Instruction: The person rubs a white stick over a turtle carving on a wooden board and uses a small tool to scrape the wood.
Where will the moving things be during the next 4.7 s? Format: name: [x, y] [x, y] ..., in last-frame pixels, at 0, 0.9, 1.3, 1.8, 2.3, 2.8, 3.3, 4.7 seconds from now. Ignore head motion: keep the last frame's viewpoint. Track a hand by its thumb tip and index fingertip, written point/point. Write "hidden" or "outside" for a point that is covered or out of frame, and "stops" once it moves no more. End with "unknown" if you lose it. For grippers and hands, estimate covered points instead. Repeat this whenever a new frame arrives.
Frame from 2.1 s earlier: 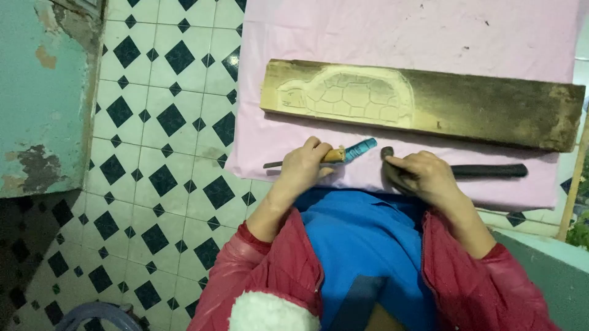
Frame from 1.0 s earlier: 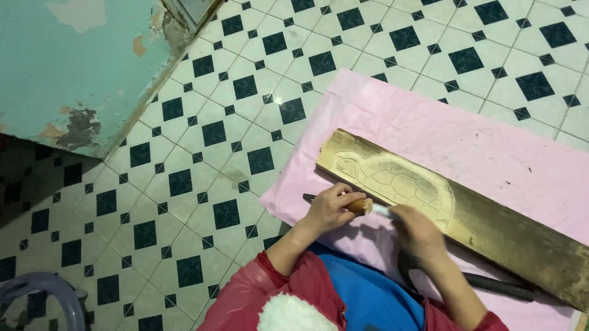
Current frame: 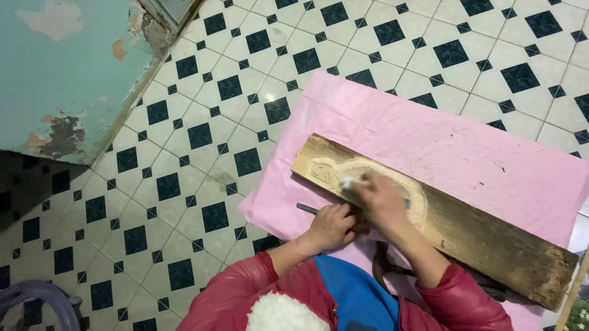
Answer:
white and blue rolled stick: [372, 192] [401, 198] [409, 202] [368, 198] [388, 193] [384, 184] [387, 206] [396, 217]
right hand: [365, 190]/[357, 178] [376, 208]/[382, 188] [386, 204]/[387, 188] [353, 198]/[350, 190] [367, 208]/[369, 185] [366, 194]/[364, 182] [375, 212]/[374, 196] [387, 218]/[385, 207]

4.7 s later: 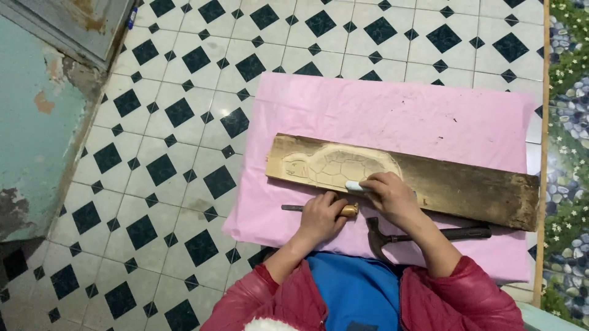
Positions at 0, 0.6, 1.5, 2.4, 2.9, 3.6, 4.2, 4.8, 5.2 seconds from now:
white and blue rolled stick: [376, 190] [384, 182] [377, 184] [355, 185] [357, 185] [358, 175] [346, 181] [357, 169] [359, 185]
left hand: [344, 217]/[345, 203] [346, 215]/[346, 202] [346, 220]/[344, 207] [343, 213]/[339, 208] [342, 220]/[341, 208] [345, 221]/[343, 208] [340, 220]/[336, 213] [344, 218]/[344, 204] [347, 217]/[342, 206]
right hand: [368, 194]/[363, 185] [371, 185]/[369, 175] [369, 191]/[364, 179] [344, 189]/[343, 182] [345, 193]/[340, 182] [347, 186]/[341, 171] [335, 188]/[330, 176] [338, 171]/[338, 166] [344, 189]/[342, 179]

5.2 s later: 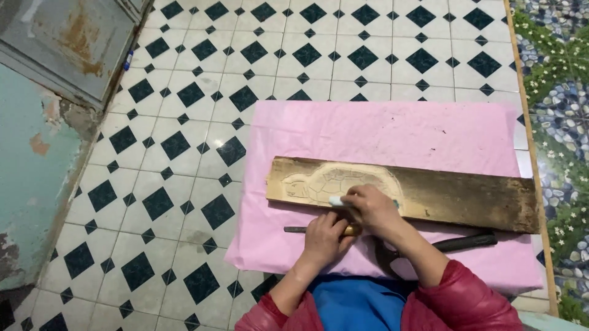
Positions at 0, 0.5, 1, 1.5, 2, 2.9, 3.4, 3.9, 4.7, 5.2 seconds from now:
white and blue rolled stick: [361, 202] [369, 205] [383, 208] [395, 198] [372, 206] [391, 194] [353, 196] [347, 186] [348, 193] [358, 205]
right hand: [346, 208]/[344, 198] [356, 211]/[352, 201] [373, 213]/[370, 204] [380, 213]/[377, 199] [362, 214]/[356, 205] [383, 195]/[381, 184] [341, 201]/[337, 194] [332, 190]/[327, 184] [339, 201]/[331, 188] [349, 212]/[341, 203]

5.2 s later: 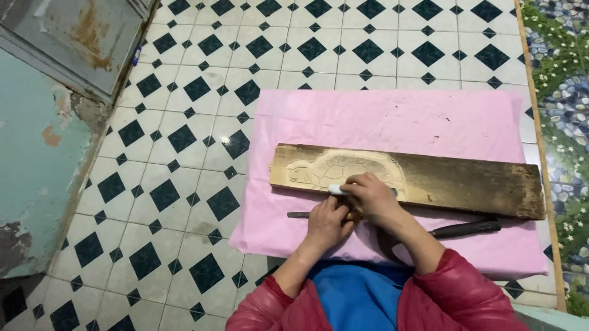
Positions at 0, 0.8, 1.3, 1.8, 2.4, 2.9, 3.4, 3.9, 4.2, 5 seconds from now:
white and blue rolled stick: [361, 190] [359, 175] [361, 183] [359, 173] [346, 172] [346, 180] [357, 185] [389, 179] [380, 185] [399, 184]
right hand: [352, 198]/[343, 189] [339, 189]/[335, 170] [344, 189]/[335, 185] [338, 193]/[333, 173] [328, 183]/[321, 175] [329, 195]/[320, 185] [343, 211]/[329, 190] [367, 204]/[362, 180] [360, 203]/[354, 186] [385, 192]/[375, 187]

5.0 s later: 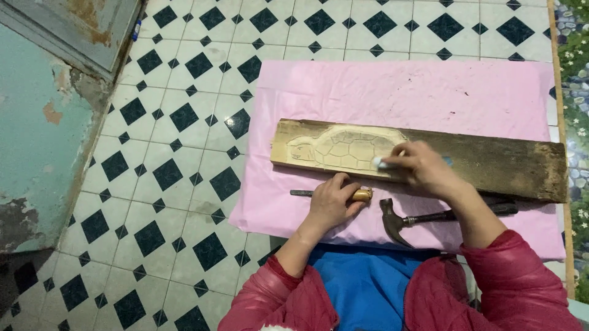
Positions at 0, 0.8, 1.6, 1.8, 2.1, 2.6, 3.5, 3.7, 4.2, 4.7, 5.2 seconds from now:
white and blue rolled stick: [410, 162] [436, 170] [438, 174] [437, 173] [407, 149] [351, 138] [441, 126] [435, 130] [365, 127] [401, 129] [423, 146]
right hand: [395, 170]/[384, 165] [418, 175]/[412, 163] [426, 179]/[416, 169] [428, 182]/[418, 169] [395, 159]/[381, 146] [326, 153]/[322, 146] [435, 130]/[433, 120] [428, 141]/[427, 127] [344, 135]/[340, 128] [385, 130]/[386, 129] [416, 152]/[411, 144]

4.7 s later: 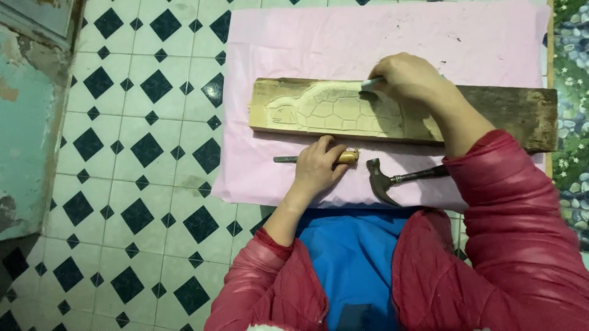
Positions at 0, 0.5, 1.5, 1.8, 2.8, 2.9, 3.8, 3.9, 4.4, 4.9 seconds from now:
white and blue rolled stick: [388, 85] [411, 102] [356, 121] [371, 122] [406, 133] [412, 131] [427, 134] [417, 136] [405, 132] [404, 127]
left hand: [347, 166]/[343, 147] [345, 166]/[342, 149] [343, 170]/[337, 163] [346, 170]/[340, 157] [350, 171]/[346, 151] stops
right hand: [371, 86]/[373, 86] [404, 109]/[399, 101] [330, 139]/[332, 134] [339, 145]/[344, 132] [382, 136]/[380, 132] [389, 136]/[387, 131] [404, 132]/[398, 131] [392, 141]/[390, 136] [378, 139]/[377, 139] [378, 135]/[378, 131]

